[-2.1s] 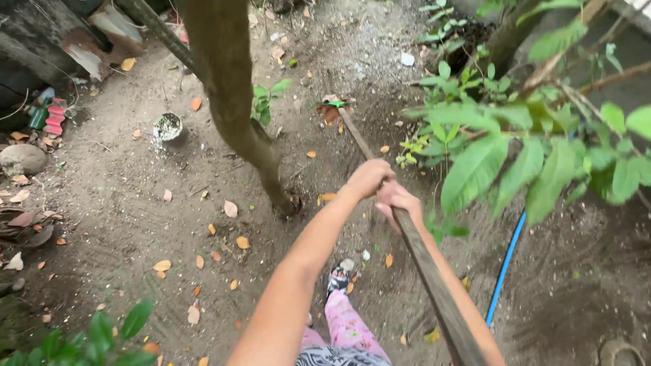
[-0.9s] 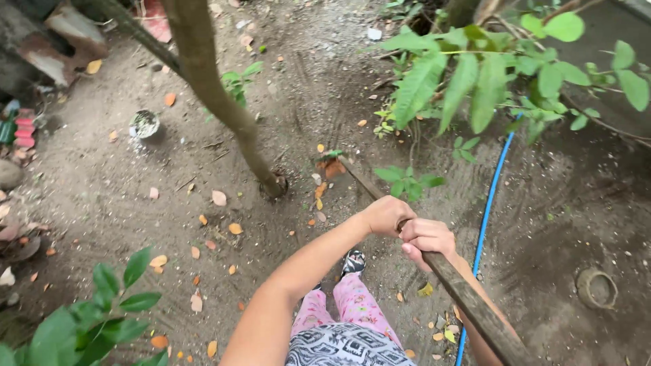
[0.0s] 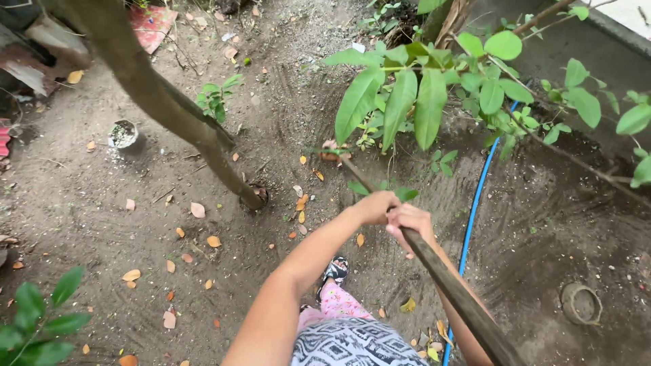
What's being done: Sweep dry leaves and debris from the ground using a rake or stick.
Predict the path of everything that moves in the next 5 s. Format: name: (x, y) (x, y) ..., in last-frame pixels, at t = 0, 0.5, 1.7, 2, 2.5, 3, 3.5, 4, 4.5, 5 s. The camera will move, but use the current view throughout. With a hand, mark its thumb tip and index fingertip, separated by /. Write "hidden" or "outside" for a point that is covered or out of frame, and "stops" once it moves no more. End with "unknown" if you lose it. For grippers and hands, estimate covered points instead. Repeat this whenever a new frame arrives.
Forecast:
wooden-handled rake with green head: (403, 226) (378, 297) (377, 285) (391, 333) outside outside (163, 303) (117, 205) (54, 133) (57, 85)
left hand: (394, 219)/(397, 213) (384, 288)/(391, 281) (372, 261)/(374, 256) (387, 310)/(385, 306) outside (238, 354)/(235, 355) (167, 273)/(170, 271) (113, 194)/(118, 188) (73, 126)/(75, 123) (80, 87)/(85, 84)
right hand: (387, 224)/(391, 229) (372, 345)/(386, 347) (353, 290)/(364, 292) (371, 357)/(386, 352) outside outside (138, 364)/(150, 351) (74, 238)/(84, 228) outside/(8, 144) outside/(8, 85)

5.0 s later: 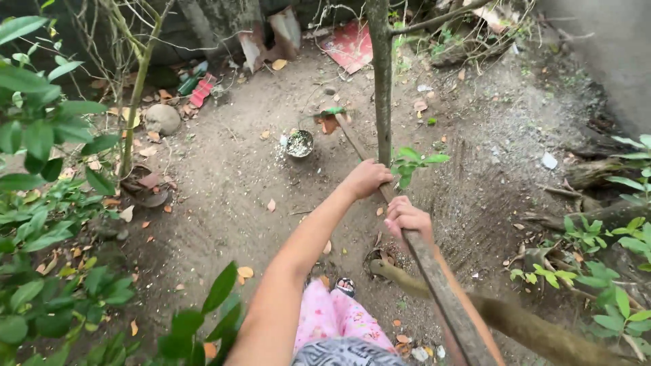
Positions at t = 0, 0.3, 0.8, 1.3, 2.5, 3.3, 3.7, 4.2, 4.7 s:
wooden-handled rake with green head: (395, 205) (389, 176) (351, 148) (346, 154) (372, 196) (323, 117) (286, 90) (283, 105) (262, 107)
left hand: (383, 184)/(388, 184) (387, 164)/(388, 165) (356, 133)/(358, 135) (359, 161)/(354, 155) (374, 202)/(381, 194) (336, 127)/(342, 118) (294, 99)/(302, 94) (291, 105)/(293, 102) (278, 114)/(276, 109)
right hand: (383, 219)/(394, 227) (381, 187)/(387, 198) (331, 129)/(336, 139) (327, 169)/(337, 173) (357, 216)/(371, 220) (293, 129)/(310, 137) (248, 91)/(261, 92) (246, 97)/(256, 91) (231, 110)/(239, 110)

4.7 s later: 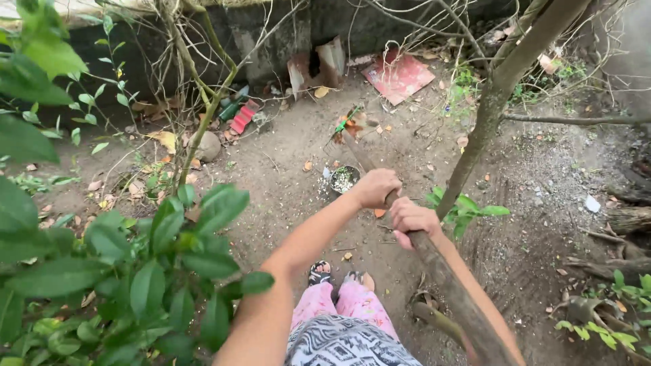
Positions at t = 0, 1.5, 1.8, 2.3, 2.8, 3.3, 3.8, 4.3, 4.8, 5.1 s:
wooden-handled rake with green head: (401, 209) outside (394, 315) (373, 194) (382, 136) (350, 122) (347, 113) (351, 118) (356, 128) (349, 150)
rusty bent metal sheet: (316, 69) (316, 69) (316, 69) (316, 69) (316, 69) (316, 69) (285, 30) (306, 94) stops
left hand: (396, 201)/(395, 196) (382, 328)/(384, 325) (379, 274)/(383, 269) (364, 176)/(367, 173) (372, 118)/(377, 116) (350, 111)/(352, 109) (351, 109)/(352, 110) (355, 115)/(354, 114) (362, 125)/(359, 124) (359, 149)/(352, 147)
right hand: (394, 231)/(404, 233) outside (387, 357)/(389, 351) (374, 198)/(364, 195) (378, 132)/(372, 127) (336, 109)/(339, 103) (339, 109)/(336, 100) (338, 114)/(336, 105) (342, 124)/(344, 118) (337, 150)/(340, 145)

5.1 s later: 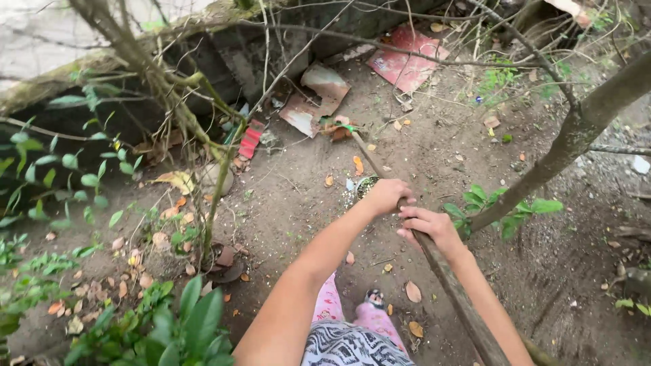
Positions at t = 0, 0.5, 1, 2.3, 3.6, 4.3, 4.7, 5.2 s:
wooden-handled rake with green head: (409, 216) (426, 313) (407, 325) (349, 183) (325, 180) (405, 236) (404, 220) (360, 199)
small red corrugated piece: (250, 139) (250, 139) (250, 139) (250, 139) (239, 174) (312, 234) (313, 248) (272, 189)
left hand: (414, 204)/(404, 200) (424, 284)/(415, 283) (397, 291)/(399, 288) (318, 174)/(316, 165) (300, 176)/(293, 168) (382, 226)/(381, 222) (375, 214)/(377, 210) (338, 198)/(329, 188)
right hand: (402, 231)/(406, 225) (424, 348)/(432, 344) outside (345, 197)/(340, 196) (313, 189)/(311, 194) (428, 254)/(426, 255) (404, 225)/(391, 227) (352, 205)/(354, 209)

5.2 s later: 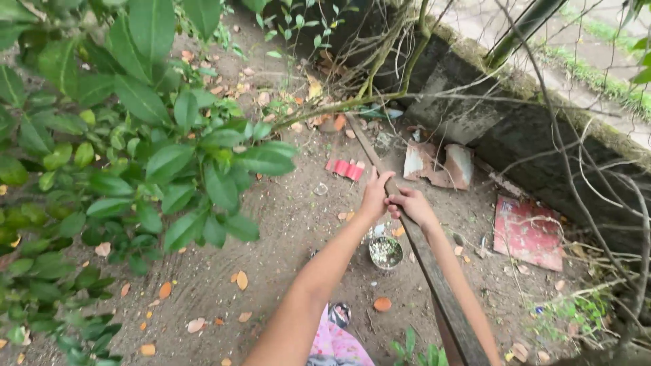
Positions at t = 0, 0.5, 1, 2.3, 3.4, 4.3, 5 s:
wooden-handled rake with green head: (397, 201) (396, 167) (380, 142) (370, 214) (381, 197) (360, 233) (344, 184)
left hand: (387, 184)/(392, 172) (385, 149)/(392, 141) (374, 119)/(376, 115) (363, 201)/(365, 199) (373, 186)/(381, 178) (353, 216)/(356, 213) (335, 160)/(338, 155)
right hand: (390, 195)/(386, 199) (388, 150)/(385, 151) (374, 125)/(370, 126) (369, 198)/(363, 199) (381, 185)/(375, 186) (354, 224)/(347, 218) (335, 165)/(331, 159)

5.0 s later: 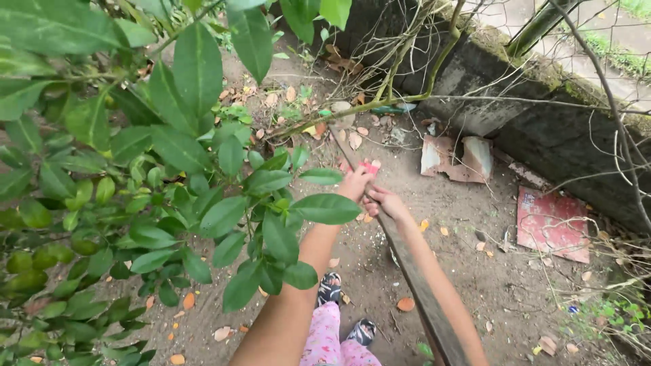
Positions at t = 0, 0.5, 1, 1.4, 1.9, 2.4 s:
wooden-handled rake with green head: (380, 211) (389, 244) (424, 261) (403, 228) (394, 234) (369, 236)
large yellow leaf: (310, 130) (323, 147) (334, 181) (334, 153) (310, 185) (303, 197)
left hand: (370, 185)/(372, 180) (386, 233)/(386, 230) (418, 249)/(423, 246) (394, 219)/(404, 204) (390, 226)/(402, 223) (361, 201)/(356, 198)
right hand: (371, 191)/(364, 185) (387, 238)/(380, 231) (429, 269)/(423, 251) (395, 210)/(391, 210) (392, 228)/(386, 228) (359, 214)/(351, 214)

